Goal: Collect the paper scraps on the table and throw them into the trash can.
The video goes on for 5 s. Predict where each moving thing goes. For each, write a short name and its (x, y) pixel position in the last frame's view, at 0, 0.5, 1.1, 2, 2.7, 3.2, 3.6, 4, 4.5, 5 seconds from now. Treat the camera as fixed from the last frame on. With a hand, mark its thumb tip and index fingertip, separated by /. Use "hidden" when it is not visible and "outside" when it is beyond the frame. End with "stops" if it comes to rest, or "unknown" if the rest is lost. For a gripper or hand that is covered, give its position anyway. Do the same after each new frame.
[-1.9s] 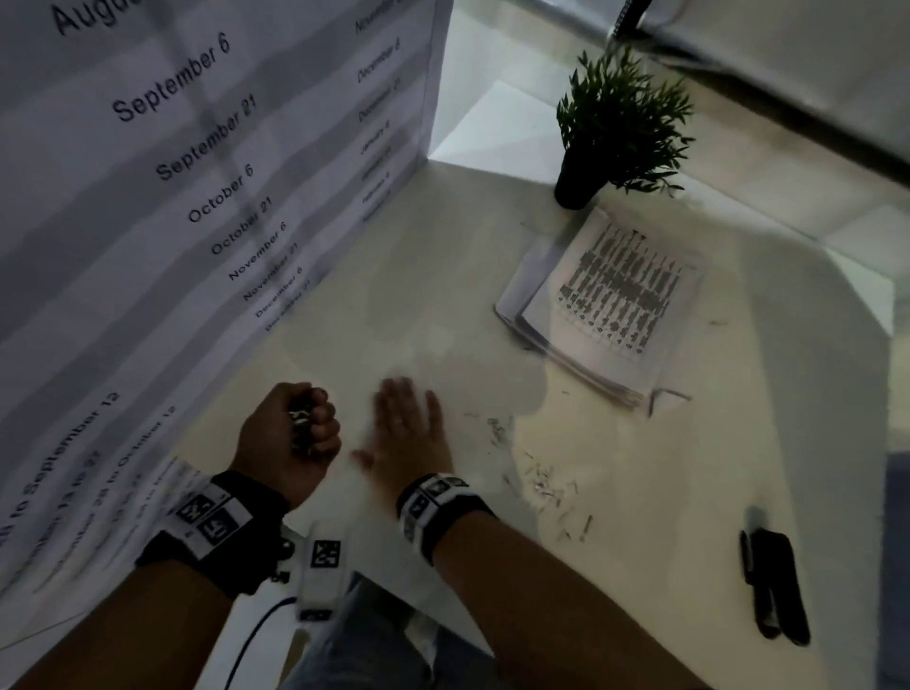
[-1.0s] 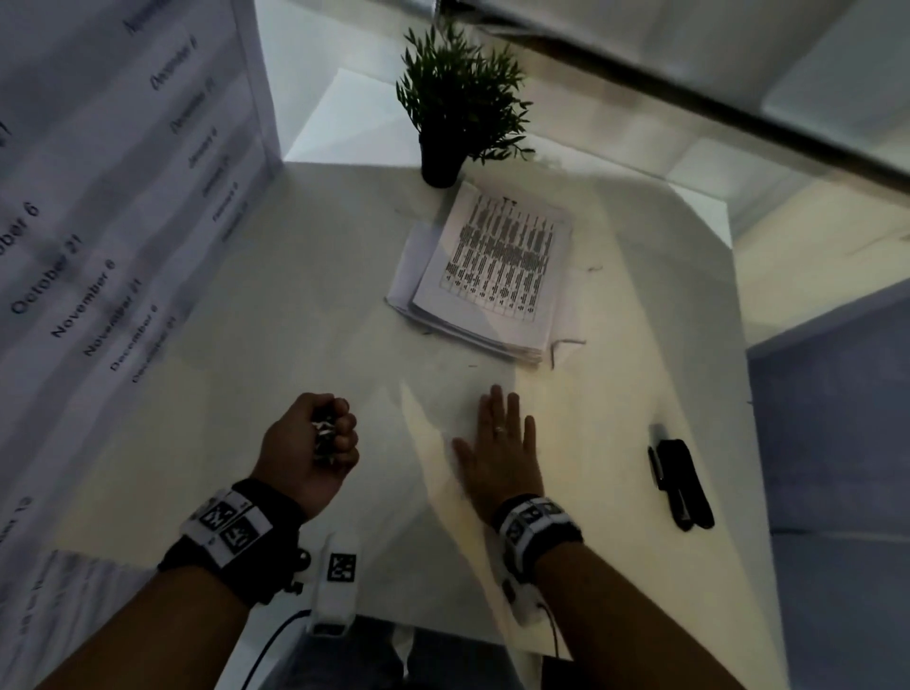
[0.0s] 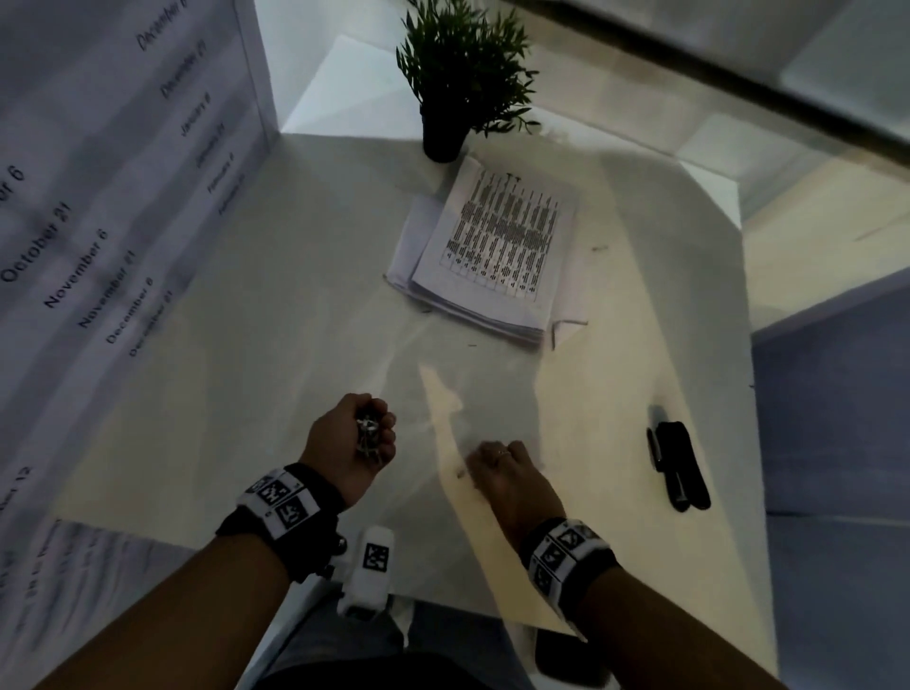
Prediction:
handful of paper scraps: (370, 434) (432, 445) (399, 430) (434, 454) hidden hidden hidden hidden (432, 463) hidden
small shredded paper scraps: (479, 458) (479, 459) (479, 460) hidden hidden (496, 476) (490, 483) (484, 489) (480, 475) (480, 475)
left hand: (372, 399)/(381, 411) (427, 405)/(450, 421) (407, 395)/(407, 412) (434, 416)/(445, 434) (402, 408)/(401, 427) (399, 413)/(395, 432) (402, 414)/(398, 433) (409, 414)/(405, 431) (435, 424)/(446, 444) (469, 395)/(476, 415)
right hand: (487, 490)/(476, 469) (447, 439)/(438, 425) (507, 492)/(516, 441) (469, 444)/(464, 437) (462, 495)/(457, 456) (527, 504)/(517, 494) (474, 507)/(450, 466) (498, 506)/(495, 502) (491, 484)/(488, 472) (487, 426)/(473, 414)

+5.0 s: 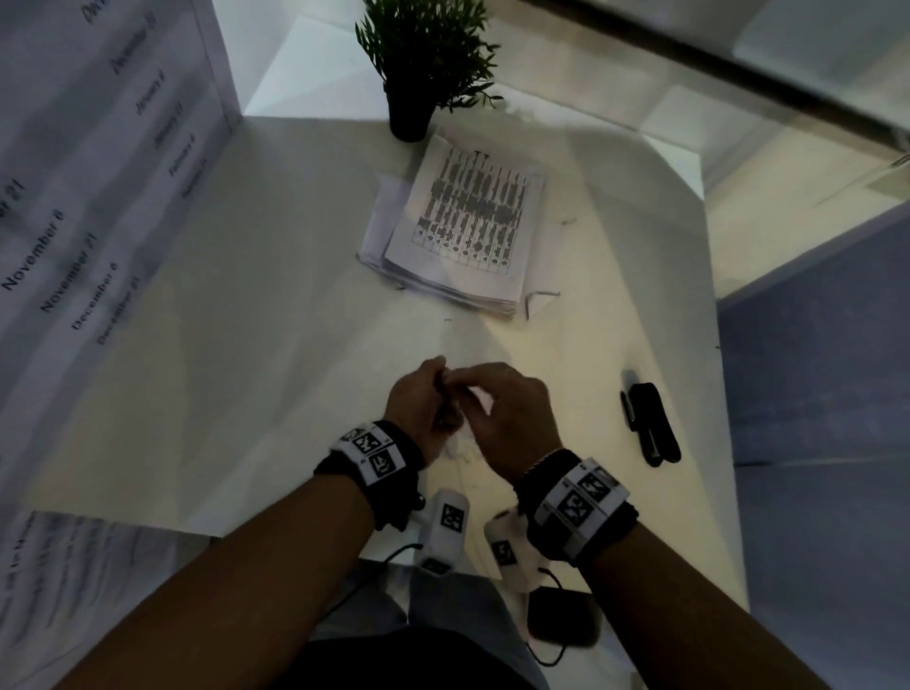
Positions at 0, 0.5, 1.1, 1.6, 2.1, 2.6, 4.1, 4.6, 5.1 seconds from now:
left hand: (445, 364)/(453, 382) (412, 389)/(418, 412) (436, 405)/(454, 430) (462, 389)/(468, 417) (433, 403)/(441, 433) (447, 420)/(463, 450) (437, 421)/(443, 444) (496, 426)/(502, 444) (465, 417)/(460, 434)
right hand: (462, 388)/(447, 377) (471, 478)/(450, 457) (496, 452)/(490, 445) (535, 446)/(520, 428) (500, 514)/(489, 493) (499, 454)/(490, 438) (499, 484)/(495, 479) (509, 459)/(487, 451) (498, 516)/(491, 486)

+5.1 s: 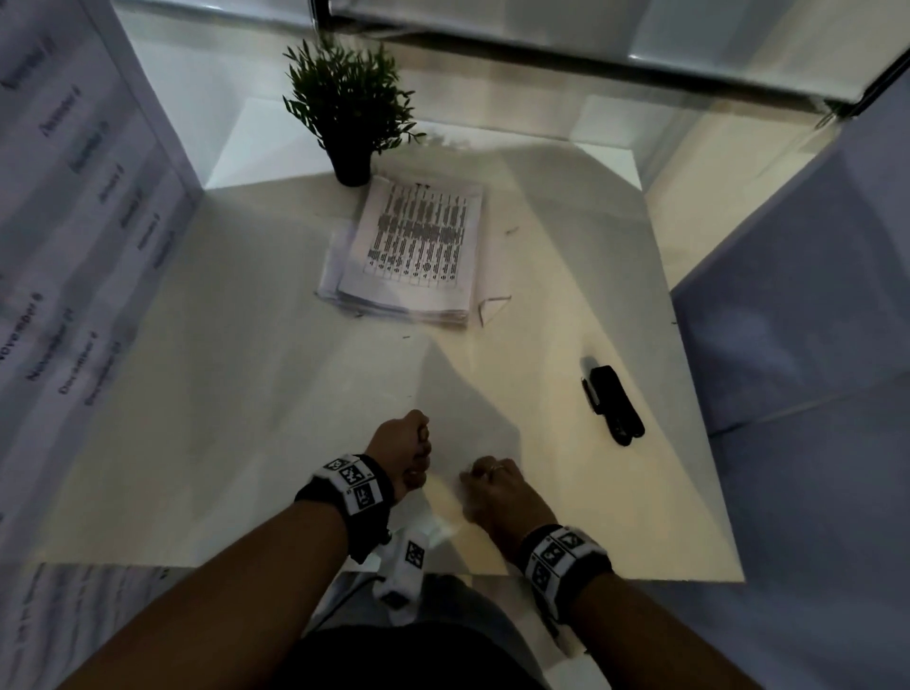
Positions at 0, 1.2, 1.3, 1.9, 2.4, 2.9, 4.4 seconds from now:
left hand: (425, 422)/(418, 437) (462, 416)/(469, 437) (466, 420)/(474, 438) (447, 414)/(442, 431) (433, 428)/(426, 447) (463, 441)/(455, 458) (520, 459)/(512, 474)
right hand: (471, 512)/(463, 486) (468, 455)/(459, 449) (471, 453)/(462, 446) (494, 443)/(480, 427) (502, 546)/(489, 521) (500, 568)/(492, 560) (555, 565)/(563, 557)

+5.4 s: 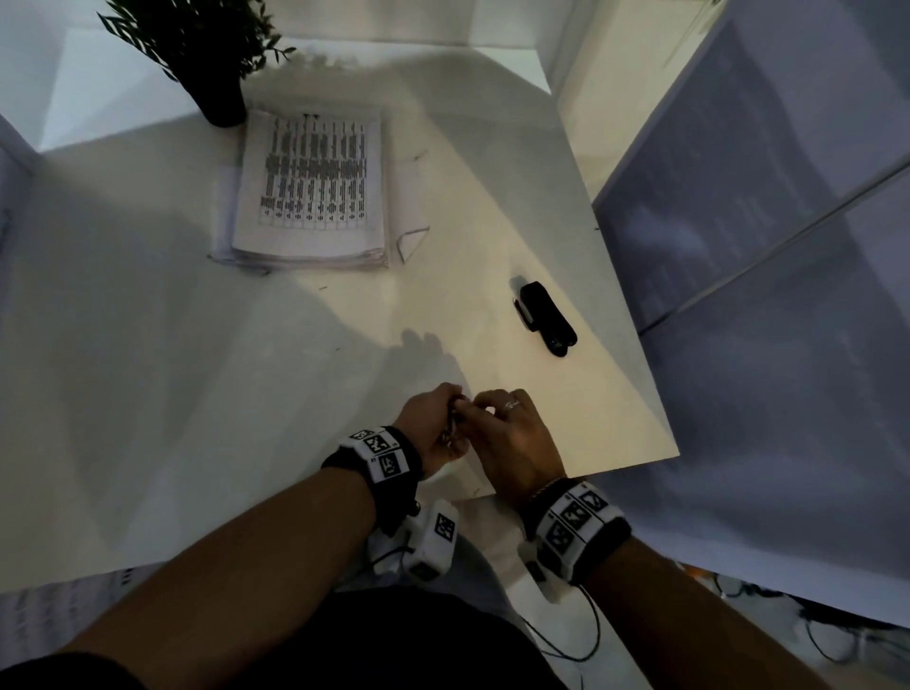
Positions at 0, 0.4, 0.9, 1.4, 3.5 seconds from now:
handful of paper scraps: (451, 427) (453, 428) (457, 429) hidden (574, 497)
left hand: (460, 393)/(465, 408) (442, 396)/(437, 412) (462, 394)/(466, 414) (473, 385)/(473, 398) (571, 495)/(561, 495)
right hand: (474, 418)/(465, 402) (486, 505)/(480, 501) (468, 432)/(469, 427) (461, 418)/(455, 412) (620, 543)/(602, 538)

